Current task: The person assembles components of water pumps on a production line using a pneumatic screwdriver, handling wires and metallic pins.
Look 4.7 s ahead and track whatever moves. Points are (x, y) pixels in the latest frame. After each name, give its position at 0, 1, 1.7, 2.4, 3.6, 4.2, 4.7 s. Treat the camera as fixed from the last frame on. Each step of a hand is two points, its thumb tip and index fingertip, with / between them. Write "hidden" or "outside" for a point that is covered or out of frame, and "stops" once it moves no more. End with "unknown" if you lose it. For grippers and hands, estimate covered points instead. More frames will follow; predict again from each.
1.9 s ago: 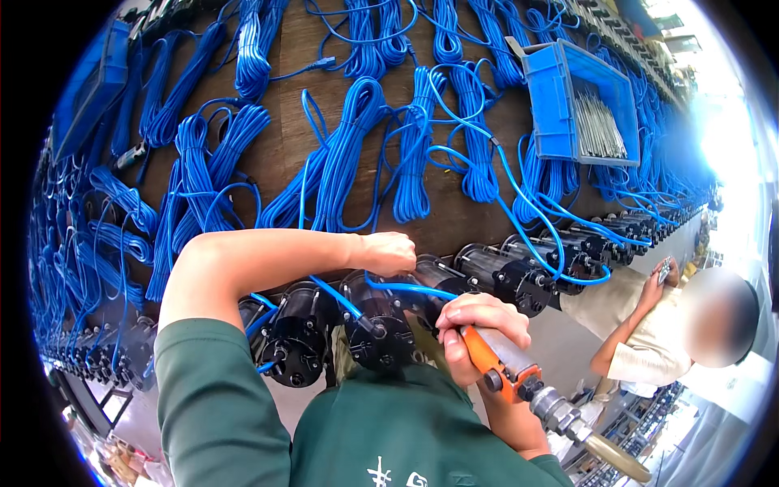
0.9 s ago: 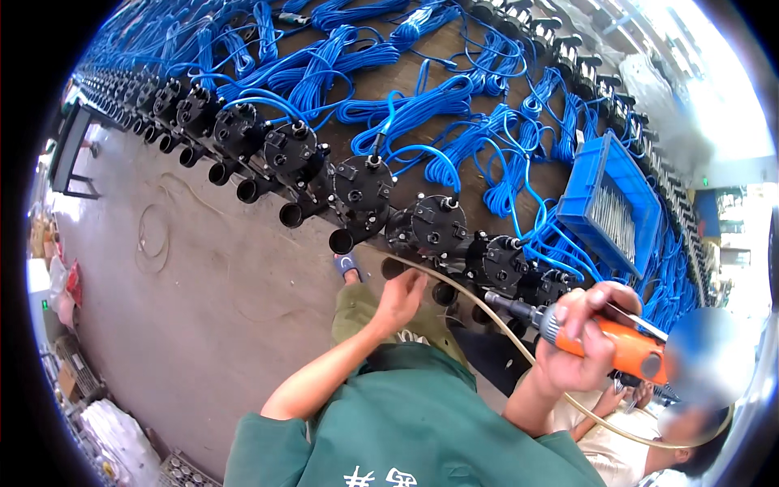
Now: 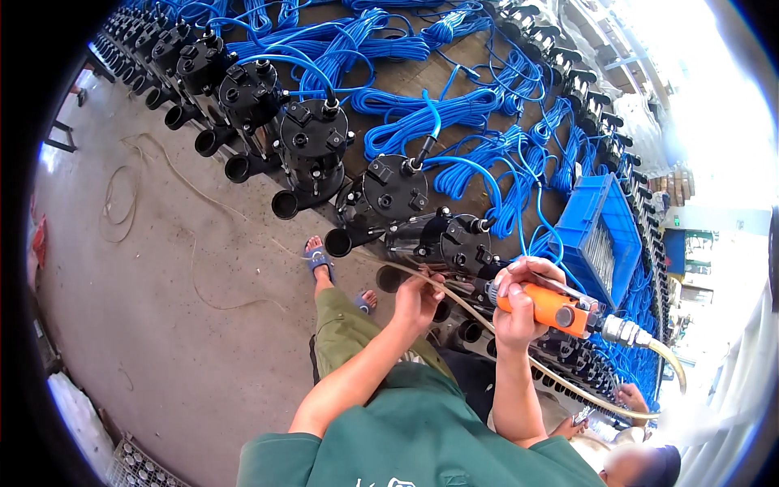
orange pneumatic screwdriver with air hose: (544, 306) (497, 246) (511, 197) (536, 209) (542, 293) (538, 287) (552, 350)
left hand: (422, 274)/(427, 271) (416, 280)/(382, 242) (432, 274)/(401, 223) (423, 257)/(397, 229) (432, 279)/(432, 273) (433, 285)/(432, 279) (492, 218)/(492, 215)
right hand: (514, 285)/(533, 262) (457, 235)/(464, 209) (469, 183)/(478, 158) (516, 205)/(524, 194) (512, 286)/(532, 258) (513, 288)/(518, 271) (533, 329)/(558, 300)

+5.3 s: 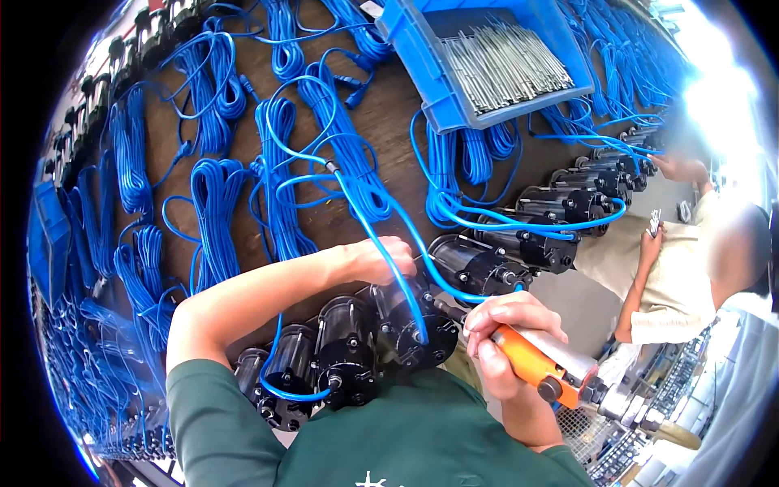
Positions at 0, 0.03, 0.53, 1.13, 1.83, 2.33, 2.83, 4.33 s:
orange pneumatic screwdriver with air hose: (536, 359) (530, 355) (507, 346) (488, 469) (505, 433) (657, 414) (565, 390) (502, 400)
left hand: (401, 283)/(400, 275) (401, 284)/(398, 274) (395, 277)/(399, 276) (374, 297)/(377, 291) (321, 262)/(307, 261) (456, 324)/(450, 319) (431, 281)/(435, 275) (441, 300)/(371, 307)
right hand: (485, 340)/(495, 310) (482, 337)/(488, 308) (457, 332)/(461, 302) (441, 436)/(444, 428) (447, 414)/(433, 403) (657, 408)/(684, 400) (543, 383)/(540, 374) (448, 397)/(416, 384)

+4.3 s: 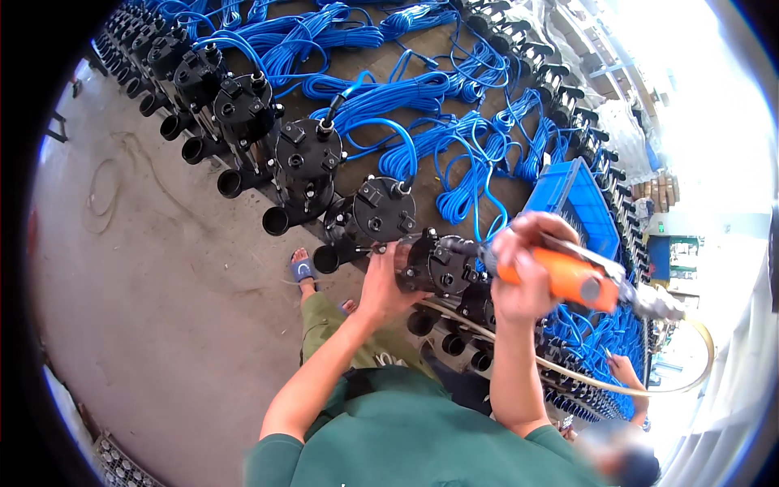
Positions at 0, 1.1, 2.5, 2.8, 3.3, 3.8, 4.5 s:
orange pneumatic screwdriver with air hose: (557, 274) (468, 276) (509, 219) (507, 223) (517, 211) (537, 306) (614, 392)
left hand: (423, 296)/(398, 236) (423, 280)/(401, 231) (411, 300)/(414, 289) (413, 296)/(412, 287) (411, 294)/(413, 287) (412, 296)/(414, 288) (518, 253)/(523, 250)
right hand: (519, 252)/(534, 213) (427, 272)/(433, 237) (492, 222)/(500, 208) (492, 226)/(501, 209) (497, 216)/(505, 202) (509, 302)/(519, 285) (594, 368)/(617, 355)

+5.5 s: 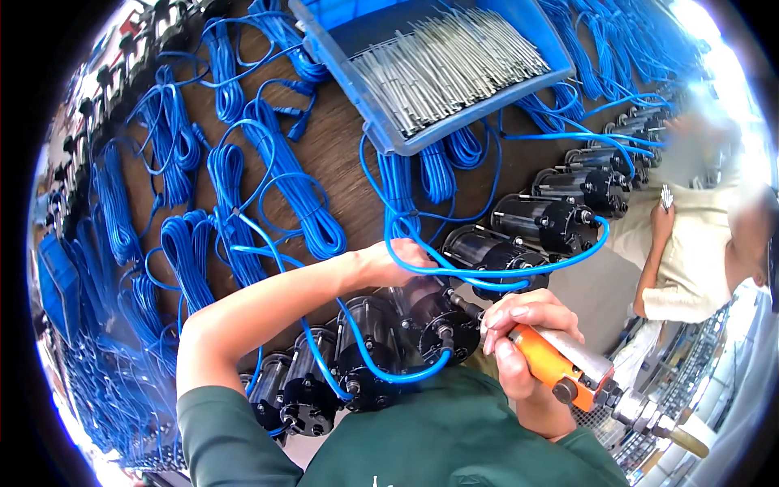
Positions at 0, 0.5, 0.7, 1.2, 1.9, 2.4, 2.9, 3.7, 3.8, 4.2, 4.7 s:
orange pneumatic screwdriver with air hose: (554, 362) (532, 348) (530, 344) (471, 426) (528, 437) (677, 403) (596, 379) (549, 360) (547, 362) (533, 368) (539, 425)
left hand: (420, 283)/(428, 276) (398, 276)/(405, 272) (387, 289)/(388, 284) (389, 288)/(387, 284) (301, 268)/(289, 259) (483, 312)/(473, 304) (448, 277)/(454, 275) (445, 275)/(452, 274) (445, 275)/(452, 273) (451, 287)/(454, 281) (461, 290)/(393, 293)
right hand: (499, 336)/(513, 311) (482, 326)/(486, 298) (485, 329)/(497, 294) (429, 397)/(429, 389) (472, 420)/(462, 417) (672, 397)/(694, 386) (567, 374)/(564, 361) (512, 359)/(506, 351) (511, 360)/(506, 353) (499, 369)/(490, 360) (484, 414)/(464, 415)

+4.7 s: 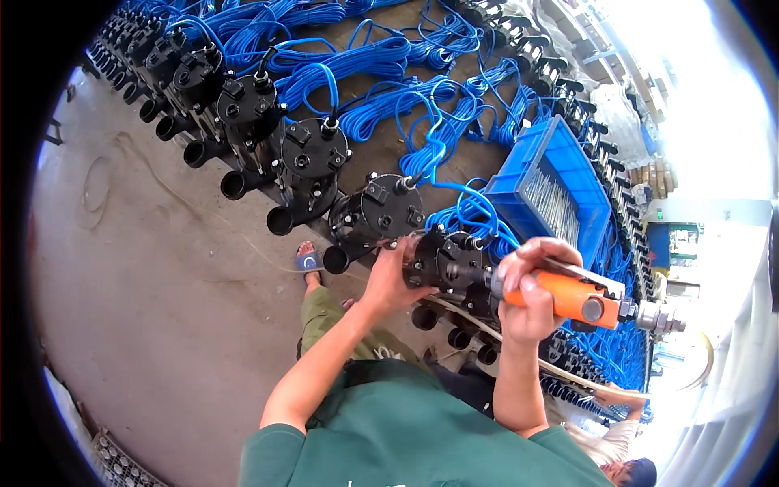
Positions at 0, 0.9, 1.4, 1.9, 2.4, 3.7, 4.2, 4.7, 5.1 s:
orange pneumatic screwdriver with air hose: (564, 296) (520, 253) (487, 261) (554, 255) (527, 283) (524, 294) (618, 397) (595, 366) (593, 331)
left hand: (428, 293)/(410, 233) (428, 289)/(413, 228) (425, 280)/(409, 228) (418, 277)/(392, 244) (418, 275)/(393, 239) (417, 285)/(416, 279) (544, 232)/(544, 227) (452, 279)/(456, 288) (453, 283)/(455, 286)
right hand: (520, 272)/(541, 235) (476, 240)/(480, 202) (439, 253)/(446, 226) (529, 241)/(544, 224) (503, 272)/(518, 256) (502, 295)/(509, 280) (597, 373)/(620, 360) (575, 348)/(588, 344) (570, 309)/(584, 305)

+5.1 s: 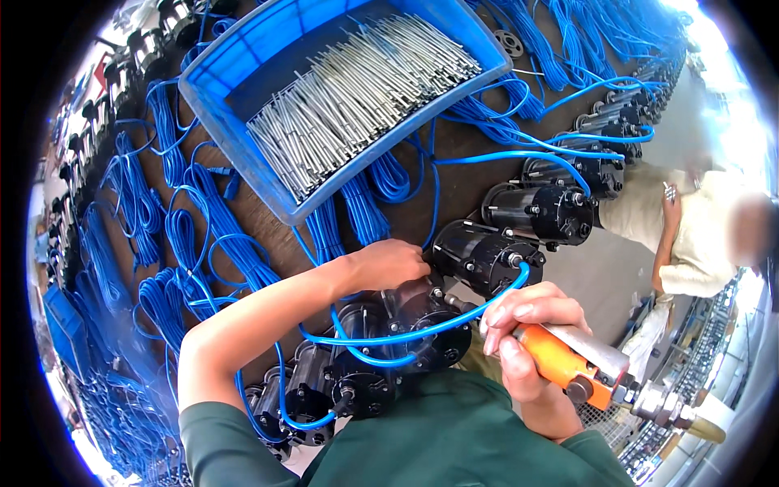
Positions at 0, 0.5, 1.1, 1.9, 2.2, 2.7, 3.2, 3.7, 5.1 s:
orange pneumatic screwdriver with air hose: (565, 362) (515, 343) (497, 483) (442, 391) (453, 379) (698, 391) (597, 374) (539, 331) (451, 398)
left hand: (410, 280)/(416, 275) (397, 269)/(406, 262) (389, 296)/(390, 287) (374, 273)/(376, 268) (216, 337)/(214, 326) (446, 312)/(448, 308) (435, 277)/(442, 278) (437, 281)/(443, 278) (451, 284)/(384, 291)
right hand: (505, 334)/(524, 309) (464, 327)/(464, 293) (448, 451)/(454, 446) (387, 372)/(369, 365) (398, 383)/(367, 378) (691, 389)/(713, 376) (563, 372)/(549, 361) (498, 338)/(485, 327) (406, 399)/(373, 403)

